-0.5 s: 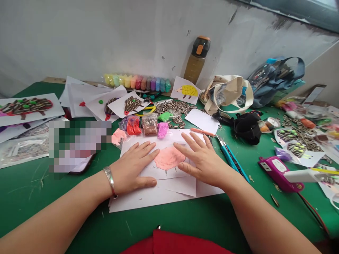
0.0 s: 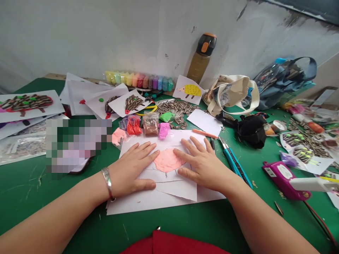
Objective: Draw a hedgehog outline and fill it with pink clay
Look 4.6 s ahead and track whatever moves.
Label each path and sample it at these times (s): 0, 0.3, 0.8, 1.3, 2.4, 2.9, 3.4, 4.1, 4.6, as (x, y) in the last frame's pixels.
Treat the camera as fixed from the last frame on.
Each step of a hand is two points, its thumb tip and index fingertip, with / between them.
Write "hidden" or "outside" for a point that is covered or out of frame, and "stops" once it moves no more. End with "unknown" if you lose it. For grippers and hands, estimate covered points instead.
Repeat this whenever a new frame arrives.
right hand: (179, 170)/(174, 150) (183, 166)/(178, 147) (189, 165)/(183, 149) (187, 168)/(182, 156) (192, 177)/(185, 160) (191, 182)/(184, 164) (190, 180)/(181, 160) (184, 179)/(178, 160) (180, 178)/(175, 155)

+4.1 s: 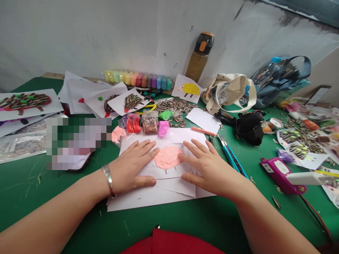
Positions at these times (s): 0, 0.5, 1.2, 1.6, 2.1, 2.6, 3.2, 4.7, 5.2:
right hand: (184, 175)/(178, 156) (180, 174)/(175, 152) (176, 182)/(171, 164) (174, 185)/(169, 167) (169, 186)/(165, 161) (171, 178)/(168, 154) (171, 169)/(171, 147) (184, 162)/(179, 145) (184, 167)/(180, 147)

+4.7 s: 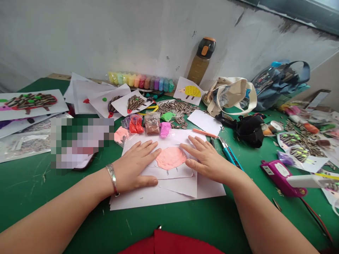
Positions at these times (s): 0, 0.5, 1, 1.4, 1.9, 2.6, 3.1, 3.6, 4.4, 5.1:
right hand: (186, 163)/(180, 146) (185, 168)/(181, 148) (182, 169)/(181, 146) (172, 170)/(173, 144) (168, 168)/(167, 146) (161, 172)/(160, 150) (159, 175)/(158, 154) (159, 177)/(156, 155) (163, 173)/(160, 152) (162, 170)/(161, 152)

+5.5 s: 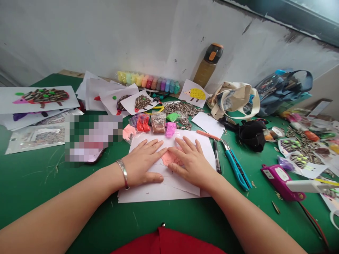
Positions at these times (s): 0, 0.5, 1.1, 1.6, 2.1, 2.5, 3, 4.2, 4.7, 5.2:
right hand: (169, 165)/(168, 150) (169, 166)/(167, 148) (174, 164)/(174, 149) (171, 167)/(169, 150) (171, 167)/(169, 148) (169, 167)/(168, 150) (180, 175)/(174, 159) (176, 180)/(172, 161) (174, 183)/(169, 162) (188, 159)/(185, 142)

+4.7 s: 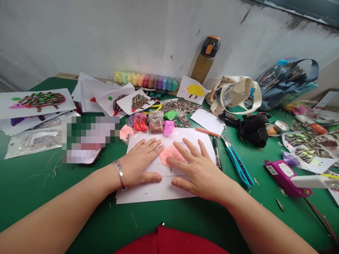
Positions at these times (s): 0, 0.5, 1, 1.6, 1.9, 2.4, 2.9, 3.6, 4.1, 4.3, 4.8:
striped sunflower seed: hidden hidden hidden hidden (186, 124) (191, 124) (186, 148) (179, 149) (180, 147) (176, 148) (172, 146)
right hand: (172, 182)/(167, 161) (186, 158)/(184, 140) (191, 157)/(184, 158) (194, 133)/(189, 137) (189, 124)/(187, 128) (195, 125)/(191, 128) (191, 148)/(187, 150) (185, 150)/(180, 152) (185, 147)/(179, 149) (182, 149)/(176, 151) (179, 146)/(172, 149)

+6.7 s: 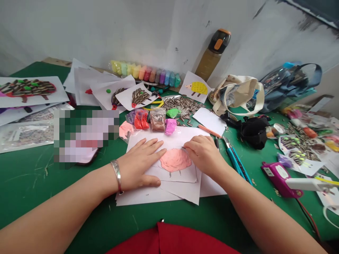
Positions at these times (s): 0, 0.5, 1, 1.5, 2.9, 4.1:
striped sunflower seed: (183, 147) (184, 150) (186, 152) (190, 152) (191, 155) (188, 164)
right hand: (188, 147)/(184, 150) (189, 152)/(184, 153) (191, 153)/(187, 155) (194, 154)/(189, 156) (198, 154)/(192, 157) (195, 163)/(191, 168)

